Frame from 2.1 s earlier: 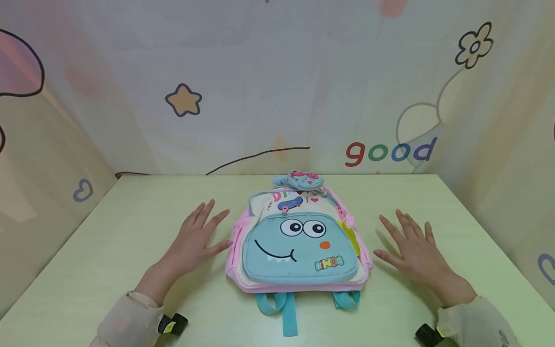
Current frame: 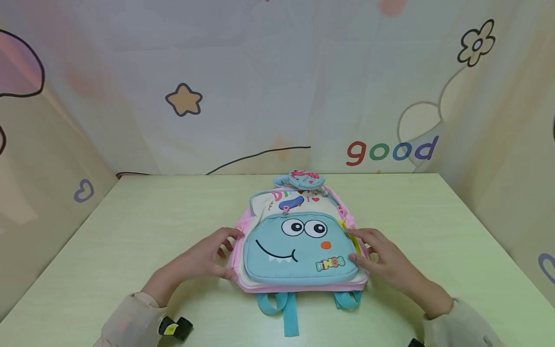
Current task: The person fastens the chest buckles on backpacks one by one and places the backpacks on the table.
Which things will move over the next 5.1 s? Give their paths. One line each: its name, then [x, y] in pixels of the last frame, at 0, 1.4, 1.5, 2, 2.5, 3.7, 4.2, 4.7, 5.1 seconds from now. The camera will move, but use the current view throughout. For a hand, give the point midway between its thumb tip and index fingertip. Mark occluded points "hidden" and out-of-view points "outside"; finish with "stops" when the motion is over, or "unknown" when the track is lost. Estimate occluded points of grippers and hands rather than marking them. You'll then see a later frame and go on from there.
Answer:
pink and blue dinosaur backpack: [299, 239] [297, 231] [296, 232] [289, 225] [279, 222] [265, 218] [267, 219] [275, 225] [281, 226]
left hand: [247, 250] [248, 223] [248, 222] [248, 209] [245, 198] [258, 176] [275, 181] [284, 184] [290, 180]
right hand: [344, 237] [342, 238] [341, 238] [332, 237] [322, 237] [290, 246] [285, 250] [303, 246] [325, 204]

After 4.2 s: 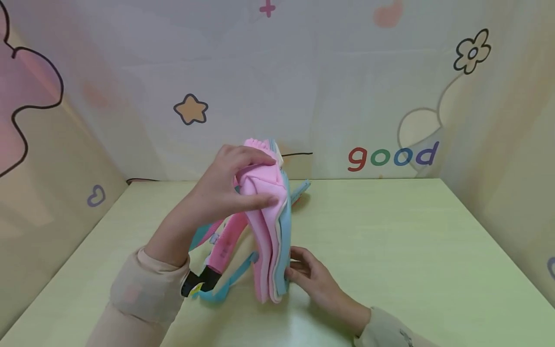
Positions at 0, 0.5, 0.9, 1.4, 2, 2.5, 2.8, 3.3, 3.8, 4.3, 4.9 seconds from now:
pink and blue dinosaur backpack: [269, 220] [276, 223] [282, 224] [287, 223] [290, 223] [298, 223] [302, 223] [304, 222] [308, 224] [315, 225] [324, 229]
left hand: [276, 181] [285, 184] [291, 180] [296, 173] [287, 167] [273, 193] [266, 206] [266, 222] [278, 236] [289, 248] [298, 254]
right hand: [287, 252] [305, 248] [325, 205] [299, 164] [298, 168] [306, 172] [312, 173] [318, 174] [326, 176] [341, 181] [359, 192]

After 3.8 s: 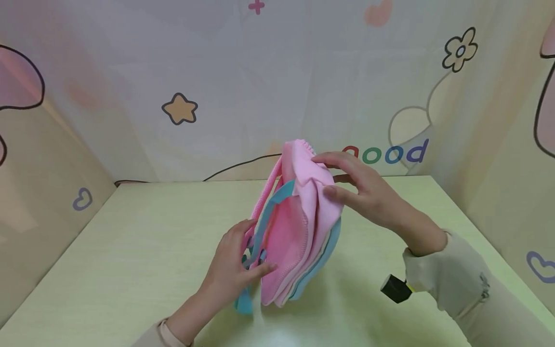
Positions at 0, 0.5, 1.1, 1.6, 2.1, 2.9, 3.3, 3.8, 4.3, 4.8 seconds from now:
pink and blue dinosaur backpack: [300, 224] [307, 225] [316, 228] [316, 234] [311, 237] [296, 247] stops
left hand: [270, 236] [282, 248] [290, 254] [289, 259] [290, 265] [292, 275] [293, 276] [295, 270] [283, 253] [269, 238]
right hand: [317, 175] [333, 180] [351, 191] [362, 204] [366, 219] [361, 247] [359, 251] [365, 245] [361, 230] [339, 226]

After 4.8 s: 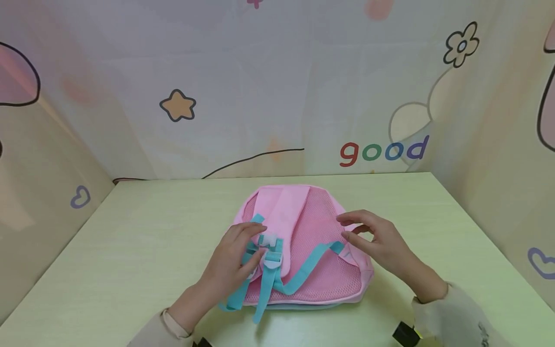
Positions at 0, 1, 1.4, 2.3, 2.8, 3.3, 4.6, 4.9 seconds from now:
left hand: [269, 235] [262, 242] [262, 245] [267, 243] [275, 246] [275, 250] [280, 246] [282, 248]
right hand: [339, 223] [280, 235] [275, 239] [288, 231] [294, 233] [295, 244] [296, 252] [295, 251]

